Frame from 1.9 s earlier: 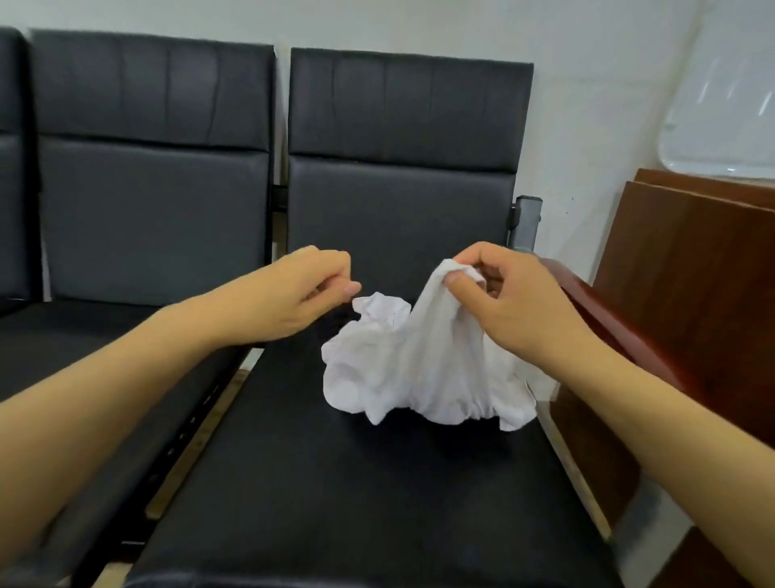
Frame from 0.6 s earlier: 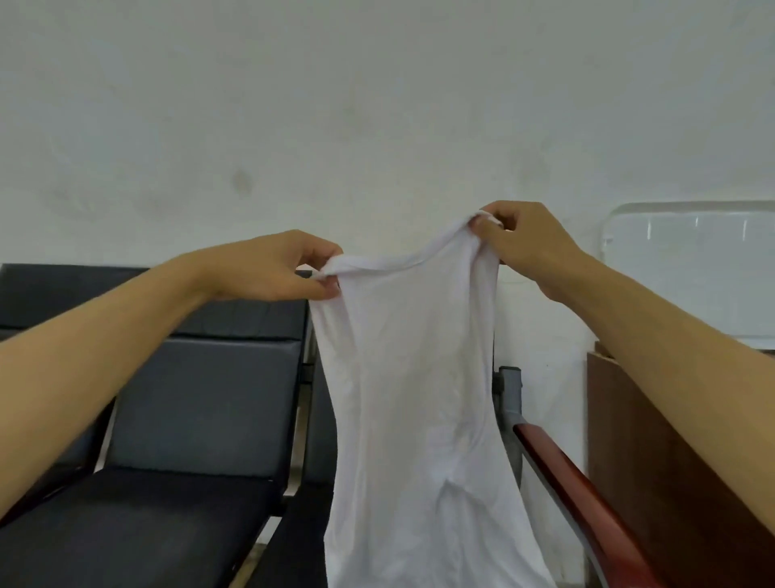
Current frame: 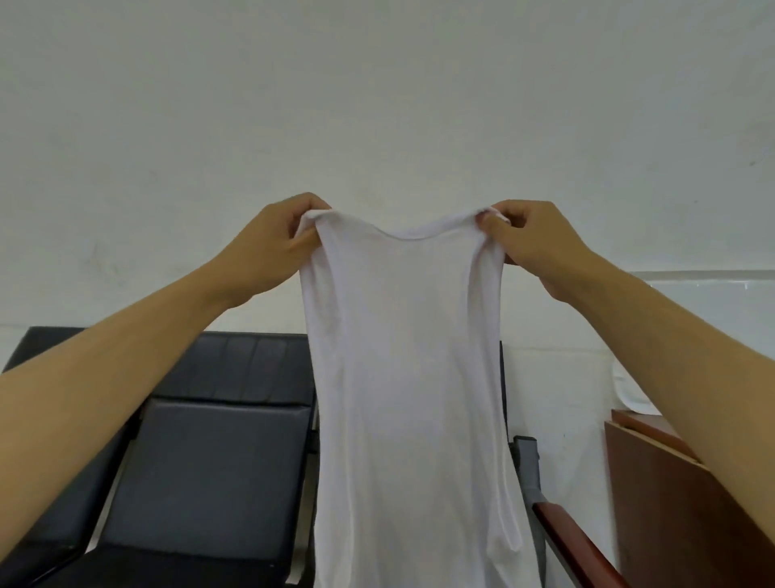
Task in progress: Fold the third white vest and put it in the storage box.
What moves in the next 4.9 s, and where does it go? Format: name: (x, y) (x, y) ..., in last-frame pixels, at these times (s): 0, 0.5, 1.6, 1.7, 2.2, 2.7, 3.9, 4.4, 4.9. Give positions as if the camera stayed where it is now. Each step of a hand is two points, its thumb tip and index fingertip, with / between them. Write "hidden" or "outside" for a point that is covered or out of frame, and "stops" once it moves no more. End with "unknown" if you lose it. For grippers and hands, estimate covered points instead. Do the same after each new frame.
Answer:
white vest: (412, 418) (385, 442) outside outside outside outside outside outside outside
left hand: (322, 223)/(330, 234) (327, 290)/(337, 299) (356, 453)/(363, 453) (361, 454)/(367, 454) (368, 472)/(376, 456) (351, 448)/(359, 445) outside outside outside
right hand: (481, 212)/(473, 228) (450, 283)/(450, 293) (368, 447)/(358, 452) (363, 457)/(360, 452) (368, 456)/(374, 443) (373, 442)/(375, 447) (420, 430)/(429, 422) (433, 436)/(441, 427) (434, 437)/(444, 430)

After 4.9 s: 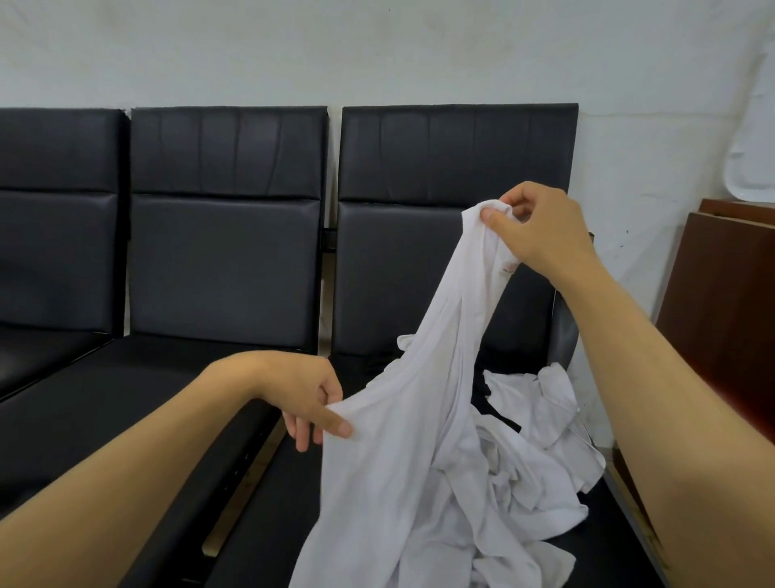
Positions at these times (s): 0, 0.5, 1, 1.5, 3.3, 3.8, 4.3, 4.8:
white vest: (406, 443) (442, 439) (416, 454) (425, 462) (386, 389) (371, 322) (396, 317) (355, 306)
left hand: (355, 431)/(340, 435) (443, 477)/(437, 478) (405, 440)/(395, 415) (420, 454)/(413, 425) (322, 351)/(307, 361) (341, 155)/(317, 188) (312, 117)/(268, 143) (284, 124)/(279, 119)
right hand: (487, 207)/(499, 200) (476, 208)/(488, 200) (473, 208)/(485, 199) (465, 212)/(477, 203) (545, 172)/(556, 169) (581, 115)/(585, 113) (472, 207)/(486, 166) (414, 230)/(397, 256)

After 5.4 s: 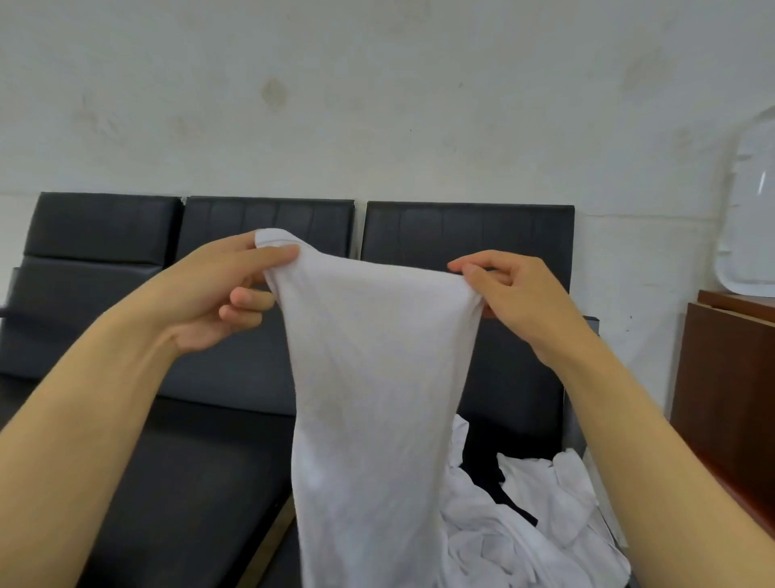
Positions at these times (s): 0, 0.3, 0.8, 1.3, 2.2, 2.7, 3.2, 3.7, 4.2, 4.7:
white vest: (373, 412) (401, 407) (377, 415) (348, 420) (154, 301) (154, 576) (169, 587) (162, 586) (168, 583) (160, 586)
left hand: (299, 254)/(304, 265) (306, 253)/(309, 236) (305, 264)/(323, 254) (284, 271)/(291, 266) (85, 202)/(82, 217) outside outside outside outside outside
right hand: (468, 265)/(450, 262) (451, 271)/(433, 261) (451, 267)/(442, 252) (440, 272)/(429, 266) (250, 222)/(243, 228) (263, 515)/(256, 533) (259, 532)/(259, 540) outside/(239, 550) (268, 573)/(250, 566) (244, 506)/(243, 512)

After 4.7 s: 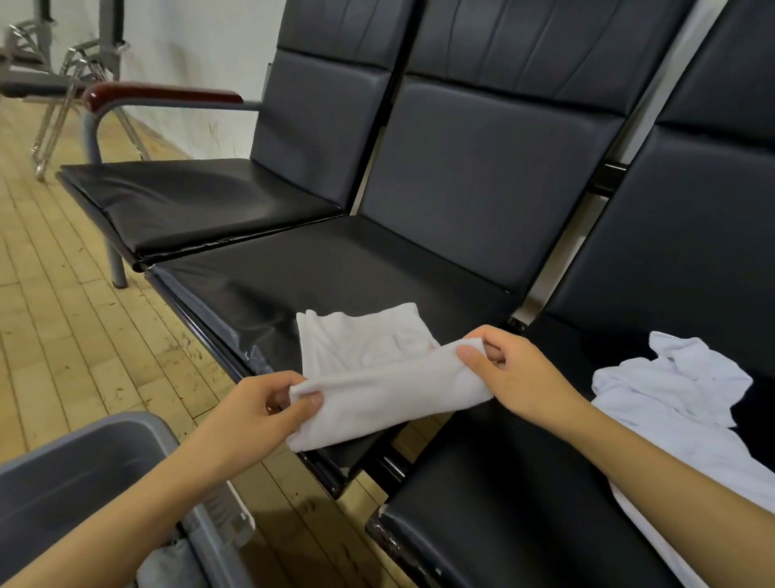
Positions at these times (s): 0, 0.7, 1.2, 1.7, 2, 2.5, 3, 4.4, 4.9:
white vest: (378, 378) (376, 375) (382, 377) (384, 369) (381, 368) (387, 369) (388, 370) (396, 370) (399, 376)
left hand: (319, 394)/(326, 400) (338, 460)/(350, 391) (315, 444)/(343, 395) (303, 363)/(314, 365) (301, 356)/(304, 369) (304, 361)/(298, 343) (315, 407)/(317, 360) (346, 403)/(330, 349) (357, 396)/(382, 339)
right hand: (460, 346)/(456, 351) (458, 370)/(447, 340) (454, 396)/(433, 359) (452, 329)/(444, 334) (445, 334)/(449, 336) (449, 344)/(440, 326) (435, 392)/(419, 344) (418, 413)/(425, 349) (405, 405)/(411, 356)

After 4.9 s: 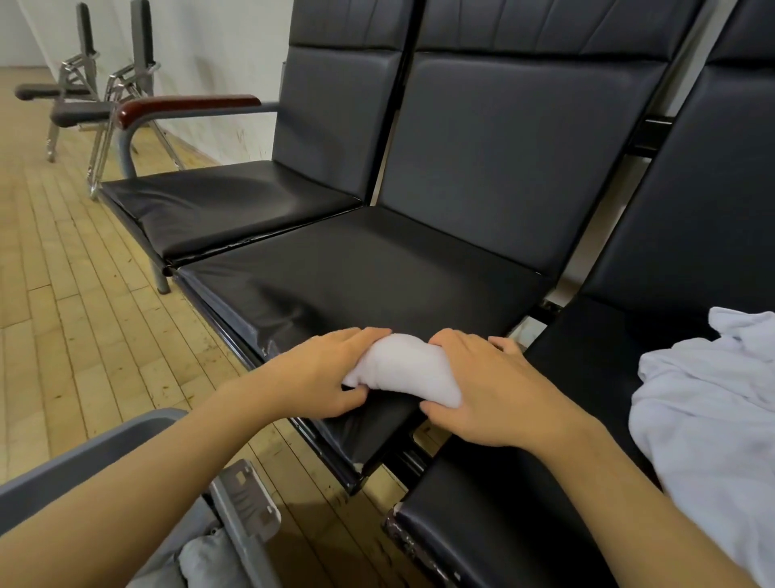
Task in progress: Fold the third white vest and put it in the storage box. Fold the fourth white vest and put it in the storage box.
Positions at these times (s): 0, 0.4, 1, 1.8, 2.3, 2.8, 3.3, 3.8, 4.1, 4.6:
white vest: (403, 366) (277, 410) outside outside outside hidden hidden hidden hidden hidden
white vest: (714, 424) (714, 424) (714, 424) (714, 424) (714, 424) (714, 424) (714, 424) (714, 424) outside outside
left hand: (373, 389)/(396, 328) (295, 410)/(310, 370) outside/(44, 561) outside (115, 531)/(168, 455) (711, 388)/outside (699, 447)/(752, 388) (689, 459)/(735, 403) (706, 484)/(758, 425) (645, 474)/(686, 468)
right hand: (422, 397)/(427, 345) (324, 430)/(304, 348) outside outside (173, 542)/(126, 461) outside outside outside outside (767, 510)/(744, 505)

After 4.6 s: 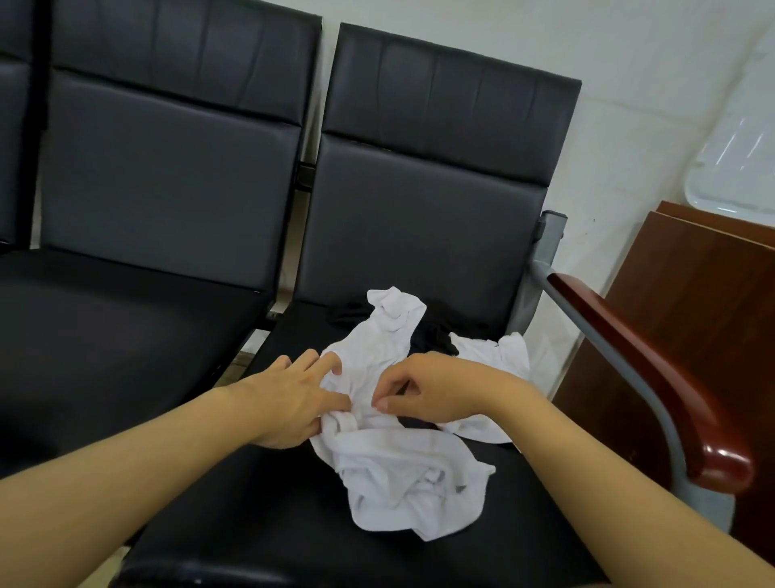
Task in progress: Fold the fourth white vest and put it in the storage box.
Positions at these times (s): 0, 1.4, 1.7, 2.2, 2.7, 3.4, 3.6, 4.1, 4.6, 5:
white vest: (387, 443) (371, 443) (363, 440) (350, 424) (349, 367) (325, 359) (312, 359) (302, 358) (308, 331) (306, 336)
left hand: (331, 416)/(354, 400) (281, 376)/(320, 356) (271, 359)/(299, 331) (266, 336)/(292, 321) (364, 190)/(365, 182) (289, 150)/(302, 160) (262, 129)/(275, 144) (255, 113)/(267, 131) (221, 99)/(238, 113) (221, 104)/(236, 121)
right hand: (378, 403)/(373, 406) (366, 383)/(338, 374) (387, 348)/(367, 324) (394, 275)/(374, 265) (382, 205)/(361, 180) (328, 264)/(320, 232) (312, 301)/(308, 296) (299, 249)/(287, 186) (365, 162)/(352, 136) (392, 171)/(384, 152)

